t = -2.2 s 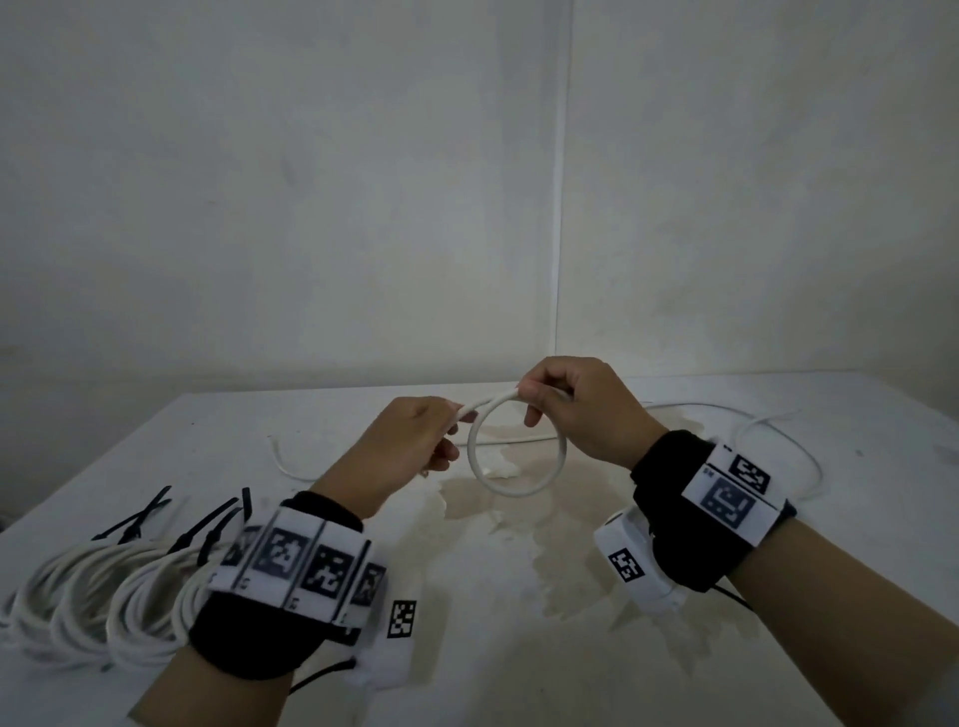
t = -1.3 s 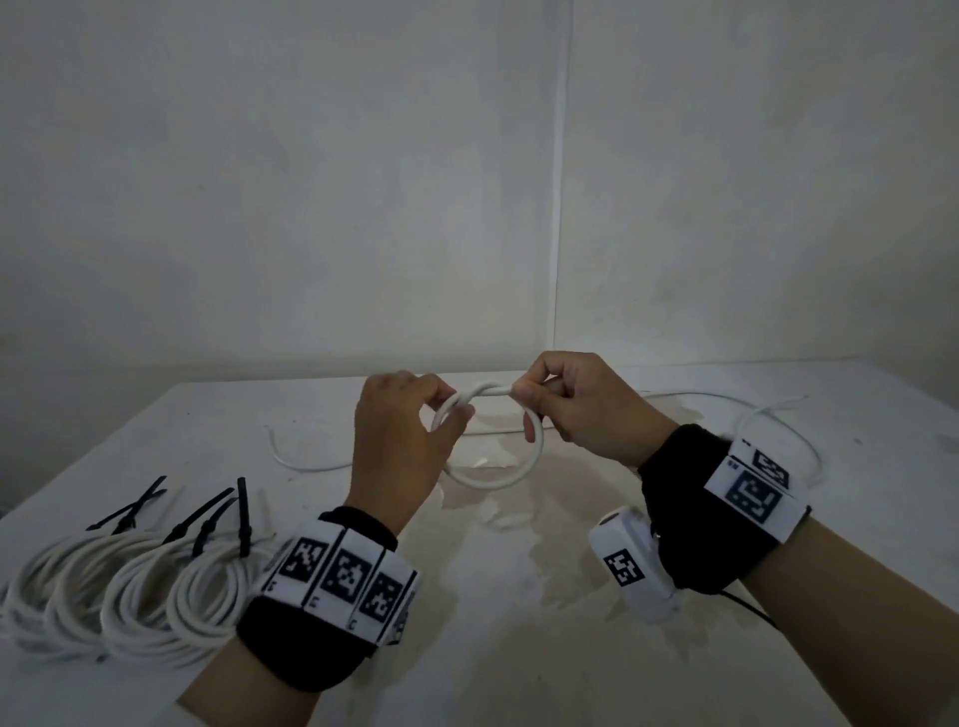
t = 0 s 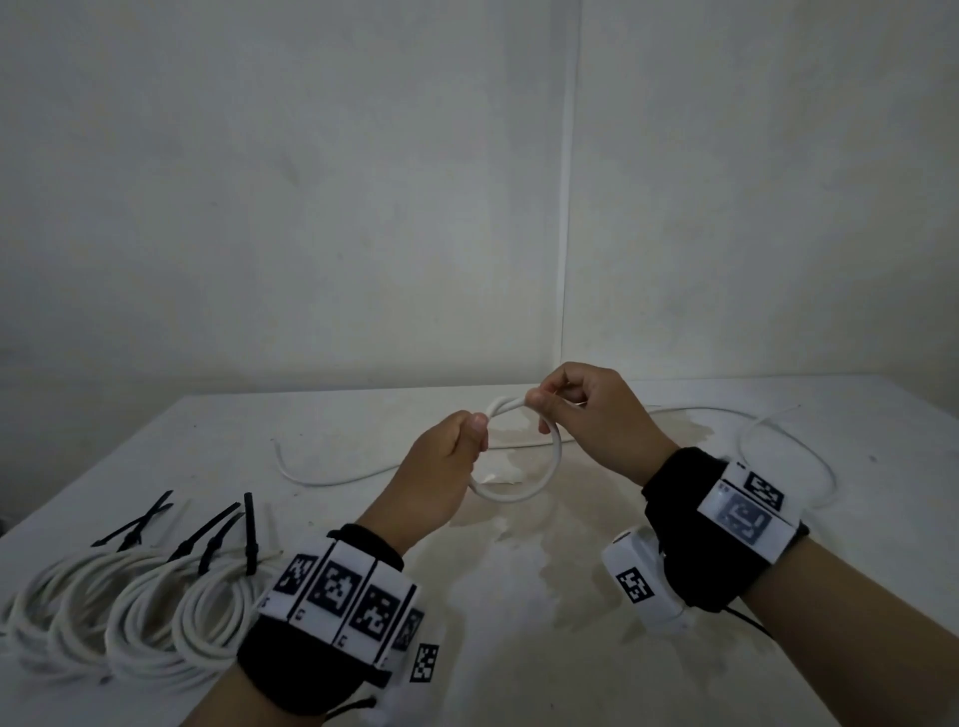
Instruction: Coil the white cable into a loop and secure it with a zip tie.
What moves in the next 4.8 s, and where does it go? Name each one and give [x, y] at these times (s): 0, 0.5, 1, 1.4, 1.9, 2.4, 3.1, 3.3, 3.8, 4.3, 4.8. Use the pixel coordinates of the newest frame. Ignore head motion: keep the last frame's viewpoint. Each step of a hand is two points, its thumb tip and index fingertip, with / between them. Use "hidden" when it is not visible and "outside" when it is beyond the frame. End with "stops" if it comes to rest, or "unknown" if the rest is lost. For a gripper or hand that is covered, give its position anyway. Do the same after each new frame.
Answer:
white cable: [518, 450] [513, 442] [436, 392] [439, 409] [464, 398] [500, 444] [433, 388] [390, 367] [429, 393] [498, 458] [525, 478]
left hand: [478, 405]/[483, 452] [475, 396]/[483, 436] [366, 363]/[377, 391] [399, 378]/[405, 408] [447, 376]/[456, 413] [476, 396]/[476, 431] [388, 342]/[389, 375] [334, 327]/[337, 357] [393, 345]/[395, 371] [491, 407]/[508, 442] [511, 417]/[507, 452]
right hand: [524, 391]/[536, 404] [523, 386]/[531, 402] [597, 385]/[594, 383] [570, 444]/[550, 437] [483, 438]/[459, 445] [498, 383]/[504, 384] [556, 381]/[535, 378] [554, 402]/[545, 394] [493, 480]/[490, 479] [482, 458]/[499, 444] [506, 421]/[518, 416]

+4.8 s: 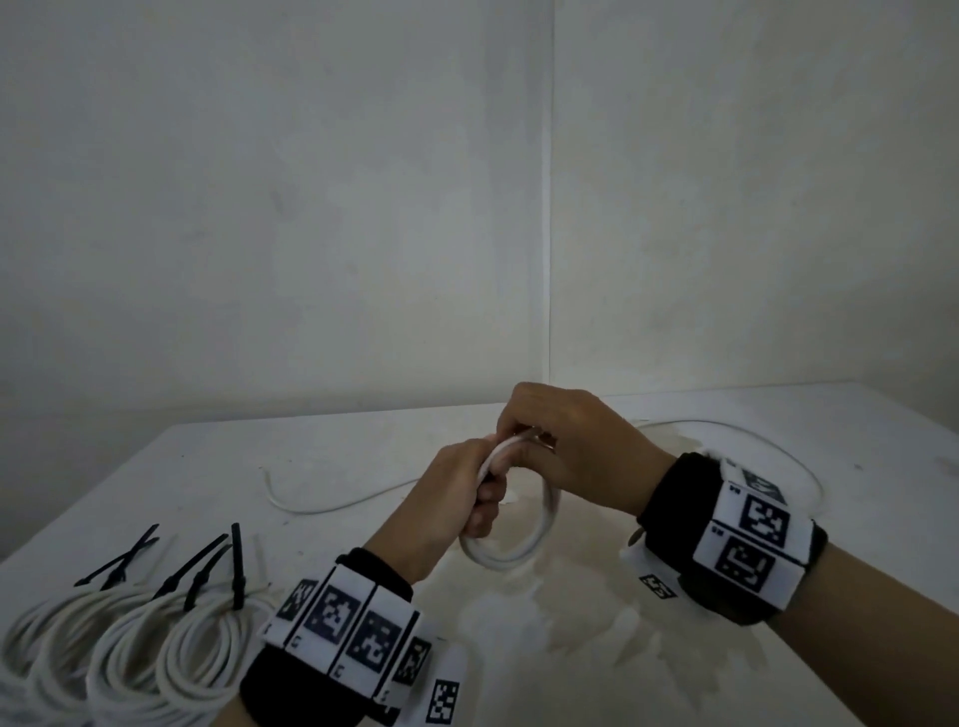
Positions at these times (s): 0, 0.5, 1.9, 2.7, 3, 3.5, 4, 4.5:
white cable: [509, 502] [511, 497] [519, 485] [517, 480] [515, 481] [512, 468] [507, 471] [488, 473]
left hand: [495, 441]/[490, 477] [480, 421]/[493, 475] [471, 416]/[494, 468] [470, 411]/[472, 468] [464, 415]/[466, 470] [462, 407]/[462, 464] [453, 408]/[453, 458] [437, 415]/[441, 465]
right hand: [489, 446]/[501, 440] [529, 403]/[534, 412] [531, 438]/[533, 453] [549, 409]/[532, 441] [544, 409]/[532, 422] [520, 435]/[513, 452] [512, 486]/[507, 452] [517, 466]/[516, 445]

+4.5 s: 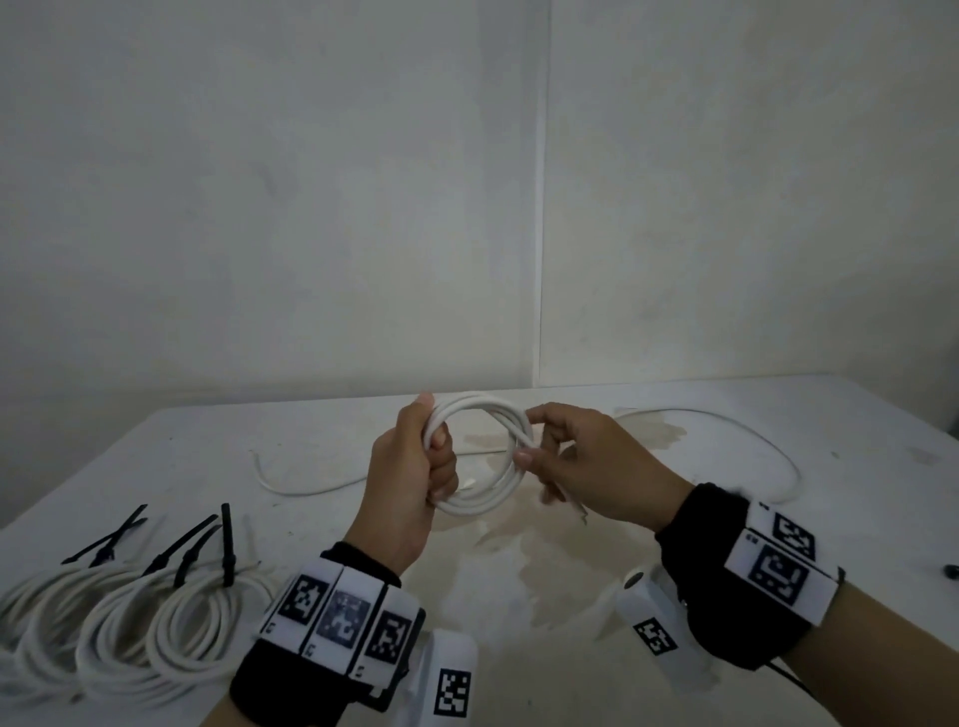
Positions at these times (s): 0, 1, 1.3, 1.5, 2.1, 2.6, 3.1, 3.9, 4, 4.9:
white cable: [478, 453] [514, 483] [529, 462] [522, 446] [526, 466] [534, 479] [535, 468] [568, 482] [572, 481] [641, 485]
left hand: [429, 395]/[432, 444] [475, 389]/[506, 462] [489, 397]/[478, 448] [474, 402]/[483, 452] [479, 398]/[487, 449] [494, 408]/[493, 460] [484, 415]/[506, 466] [529, 421]/[527, 465] [537, 422]/[535, 471] [612, 426]/[625, 469]
right hand: [506, 447]/[506, 426] [500, 401]/[507, 438] [534, 374]/[515, 427] [539, 376]/[516, 414] [545, 394]/[522, 431] [537, 403]/[526, 441] [552, 400]/[550, 438] [584, 409]/[556, 439] [587, 408]/[564, 441] [657, 419]/[647, 450]

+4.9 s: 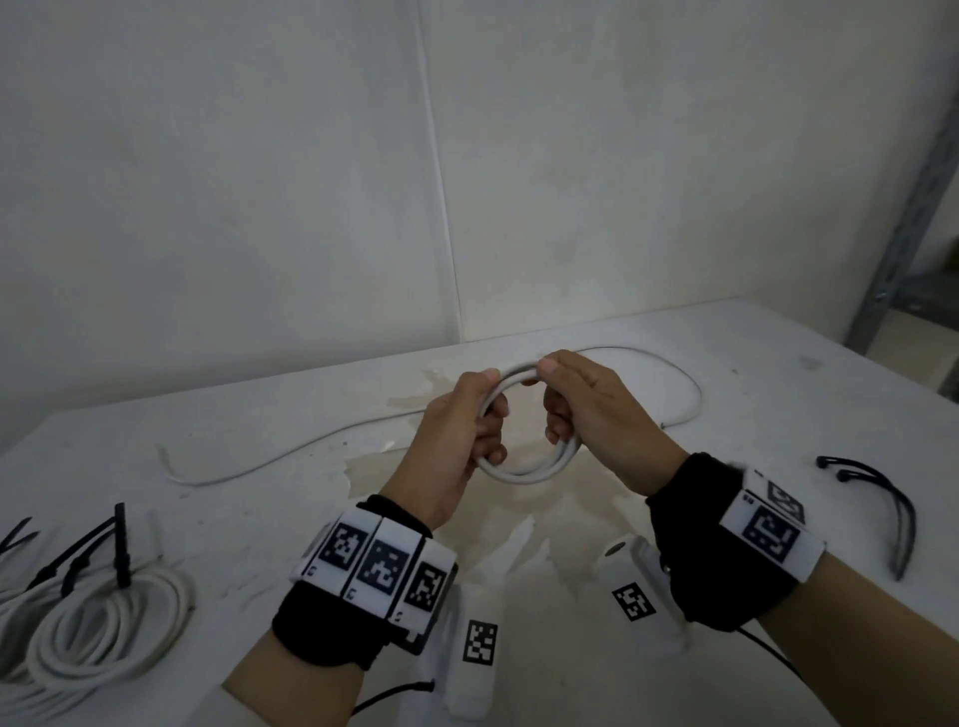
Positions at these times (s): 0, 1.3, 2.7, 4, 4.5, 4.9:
white cable: [524, 423] [629, 444] [411, 445] [421, 456] stops
black zip tie: [896, 502] [876, 498] [356, 436] [358, 410] [361, 416] [351, 418]
left hand: [495, 369]/[505, 410] [594, 394]/[600, 429] [384, 397]/[413, 393] [388, 398]/[411, 412] [387, 385]/[413, 408] [389, 391]/[403, 425]
right hand: [537, 356]/[527, 388] [857, 489]/[863, 491] [408, 424]/[431, 423] [412, 412]/[418, 437] [412, 415]/[421, 442] [400, 402]/[407, 431]

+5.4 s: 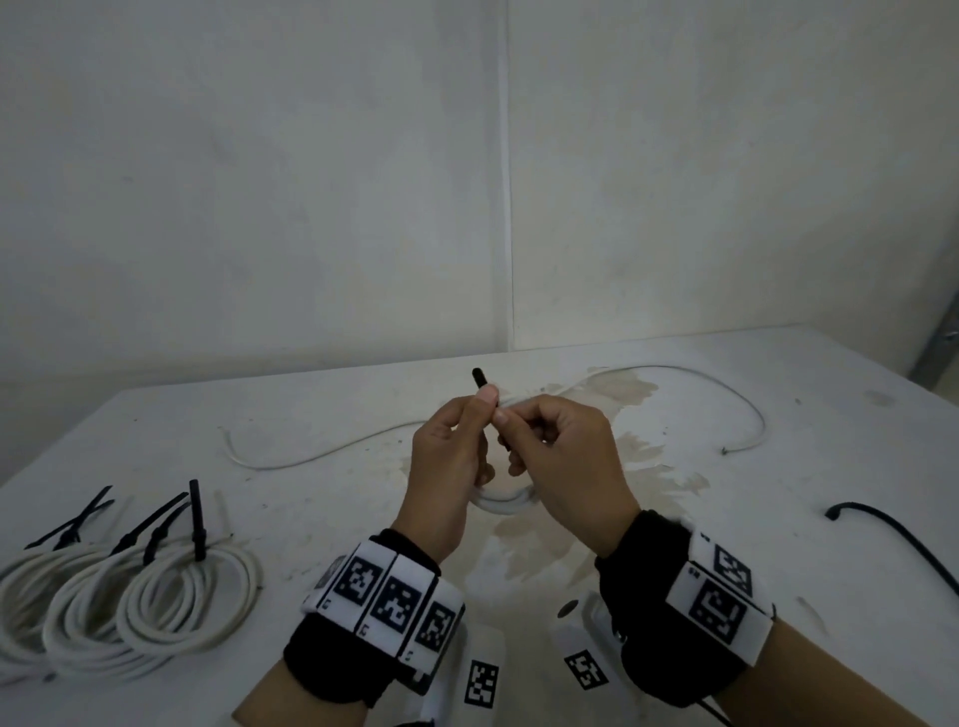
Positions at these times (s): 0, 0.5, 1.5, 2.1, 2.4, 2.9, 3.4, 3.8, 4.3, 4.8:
white cable: [506, 462] [516, 481] [527, 488] [466, 475] [442, 479] [357, 519] [258, 581] [253, 582] [226, 584] [226, 584]
white cable: [517, 400] [517, 400] [517, 400] [517, 400] [517, 400] [517, 400] [517, 400] [517, 400] [517, 400] [489, 384]
black zip tie: [482, 384] [512, 444] [533, 378] [445, 377] [428, 388] [357, 433] [255, 510] [248, 526] [246, 515] [243, 503]
left hand: [490, 390]/[504, 426] [509, 408]/[522, 433] [530, 407]/[541, 431] [449, 397]/[460, 435] [411, 403]/[440, 424] [320, 491]/[330, 471] [216, 548]/[228, 547] [218, 524]/[199, 527] [326, 410]/[321, 414] [367, 440]/[369, 431]
right hand: [491, 409]/[492, 428] [498, 384]/[490, 413] [524, 327]/[528, 376] [498, 383]/[464, 395] [461, 405]/[442, 430] [375, 447]/[353, 463] [350, 451]/[357, 451] [381, 442]/[391, 446] [429, 417]/[439, 400] [428, 414]/[428, 419]

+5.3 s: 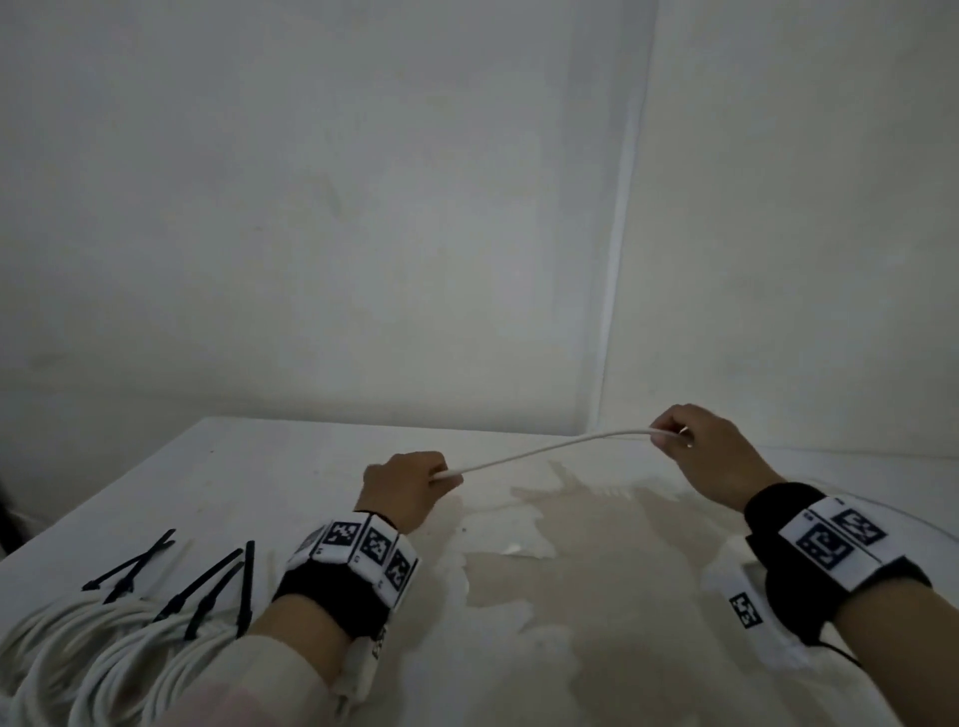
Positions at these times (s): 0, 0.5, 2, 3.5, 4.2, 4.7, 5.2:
white cable: [629, 432] [628, 451] [574, 632] [570, 598] [572, 611] [569, 600] [551, 627]
left hand: [460, 468]/[439, 490] [442, 420]/[475, 443] [527, 485]/[544, 534] [470, 506]/[486, 516] [529, 515]/[516, 534] [506, 485]/[508, 502] [504, 505]/[494, 562]
right hand: [654, 433]/[654, 439] [667, 453]/[664, 460] [532, 483]/[527, 493] [556, 467]/[552, 490] [562, 469]/[565, 500] [565, 473]/[568, 503] [559, 469]/[567, 487]

